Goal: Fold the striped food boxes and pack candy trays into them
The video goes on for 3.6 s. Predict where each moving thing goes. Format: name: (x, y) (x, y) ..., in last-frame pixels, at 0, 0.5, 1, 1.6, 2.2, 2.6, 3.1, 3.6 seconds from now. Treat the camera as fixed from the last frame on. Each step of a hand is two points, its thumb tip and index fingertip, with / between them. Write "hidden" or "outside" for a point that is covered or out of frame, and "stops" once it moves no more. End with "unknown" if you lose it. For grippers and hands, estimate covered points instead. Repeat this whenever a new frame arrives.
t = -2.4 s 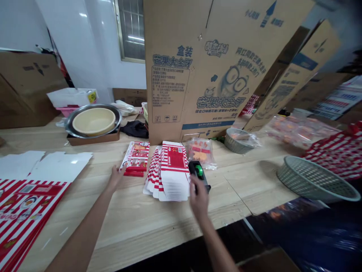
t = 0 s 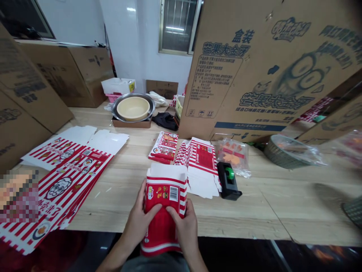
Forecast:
red and white striped food box: (163, 212) (165, 226) (170, 221) (167, 230) (170, 245) (165, 242) (169, 240) hidden
left hand: (158, 201)/(145, 181) (152, 197)/(150, 180) (153, 194)/(154, 186) (154, 197)/(159, 195) (148, 204)/(152, 199) (144, 204)/(146, 198) (147, 203)/(147, 198) unknown
right hand: (169, 205)/(175, 200) (188, 202)/(190, 183) (193, 187)/(192, 180) (179, 188)/(185, 191) (181, 205)/(172, 201) (189, 213)/(186, 207) (195, 238)/(188, 220) (239, 188)/(237, 191)

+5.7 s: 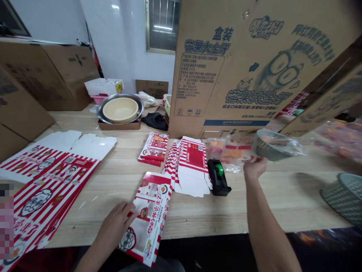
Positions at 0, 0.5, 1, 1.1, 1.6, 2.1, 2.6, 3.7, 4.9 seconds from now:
red and white striped food box: (147, 216) (145, 221) (139, 233) (133, 224) (136, 218) (141, 234) (150, 238) (147, 238) (137, 243)
clear wrapped candy tray: (233, 149) (178, 169) (141, 189) (146, 191) (176, 178) (163, 167) (161, 173) (141, 245) hidden
left hand: (137, 213)/(138, 210) (145, 184)/(145, 180) (140, 191)/(141, 192) (138, 190)/(141, 190) (125, 190)/(129, 189) (131, 196)/(131, 194) (138, 200)/(134, 209) (137, 188)/(142, 191) (119, 201)/(120, 190)
right hand: (251, 153)/(251, 154) (191, 183)/(190, 171) (149, 205)/(148, 187) (151, 202)/(163, 175) (188, 171)/(188, 168) (172, 175)/(170, 169) (179, 153)/(181, 141) (162, 192)/(160, 202) (154, 199)/(154, 185)

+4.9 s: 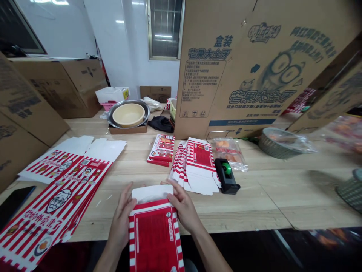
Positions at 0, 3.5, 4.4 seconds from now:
red and white striped food box: (155, 234) hidden (158, 249)
right hand: (168, 194)/(166, 182) (233, 201)/(231, 206) (176, 232)/(192, 224)

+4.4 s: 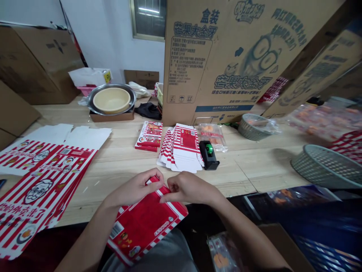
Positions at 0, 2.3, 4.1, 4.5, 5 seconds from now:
red and white striped food box: (147, 221) (119, 151) stops
red and white striped food box: (187, 146) (192, 145) (177, 175) (171, 189) (166, 193)
left hand: (162, 180)/(162, 184) (177, 165)/(179, 163) (154, 172)/(150, 157) (155, 180)/(146, 165) (151, 174)/(151, 176)

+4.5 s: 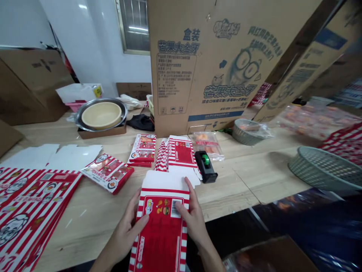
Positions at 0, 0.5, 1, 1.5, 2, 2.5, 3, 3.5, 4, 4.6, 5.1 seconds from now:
red and white striped food box: (162, 225) (158, 236) (154, 243) (153, 253) (153, 259) (148, 258) (145, 236) (129, 233) (125, 249) outside (160, 195)
left hand: (146, 209)/(137, 188) (141, 202)/(142, 203) (136, 206)/(140, 205) (134, 209)/(138, 206) (134, 218)/(137, 197) (127, 214)/(131, 207) (120, 200)/(121, 195) (127, 196)/(127, 195) (139, 195)/(142, 198) (148, 218)/(156, 223) (140, 245)/(145, 233)
right hand: (176, 201)/(181, 179) (174, 195)/(170, 184) (169, 195)/(162, 193) (156, 201)/(152, 204) (150, 209)/(144, 214) (171, 222)/(166, 209) (192, 183)/(188, 185) (214, 175)/(213, 179) (199, 188)/(196, 186) (158, 249)/(163, 246) (181, 180)/(167, 185)

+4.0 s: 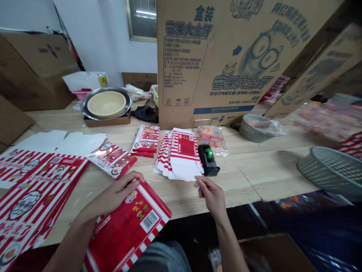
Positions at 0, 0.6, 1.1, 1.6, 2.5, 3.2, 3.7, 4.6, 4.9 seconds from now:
red and white striped food box: (111, 159) (111, 159) (111, 159) (111, 157) (115, 152) stops
red and white striped food box: (126, 229) (129, 252) (161, 184) (143, 202) (142, 198) (155, 216) (152, 218) (150, 223) (151, 226)
clear wrapped candy tray: (212, 139) (212, 139) (212, 139) (212, 139) hidden (165, 166) (153, 160) (158, 157) (158, 159)
left hand: (140, 182)/(143, 185) (148, 203)/(155, 208) (140, 226)/(144, 216) (110, 166)/(102, 160) (135, 173)/(131, 163) (126, 168)/(140, 166) (132, 174)/(136, 176) (137, 182)/(135, 190) (141, 185)/(140, 191)
right hand: (199, 180)/(197, 178) (157, 231)/(162, 229) (183, 171)/(168, 175) (153, 195)/(159, 182) unknown

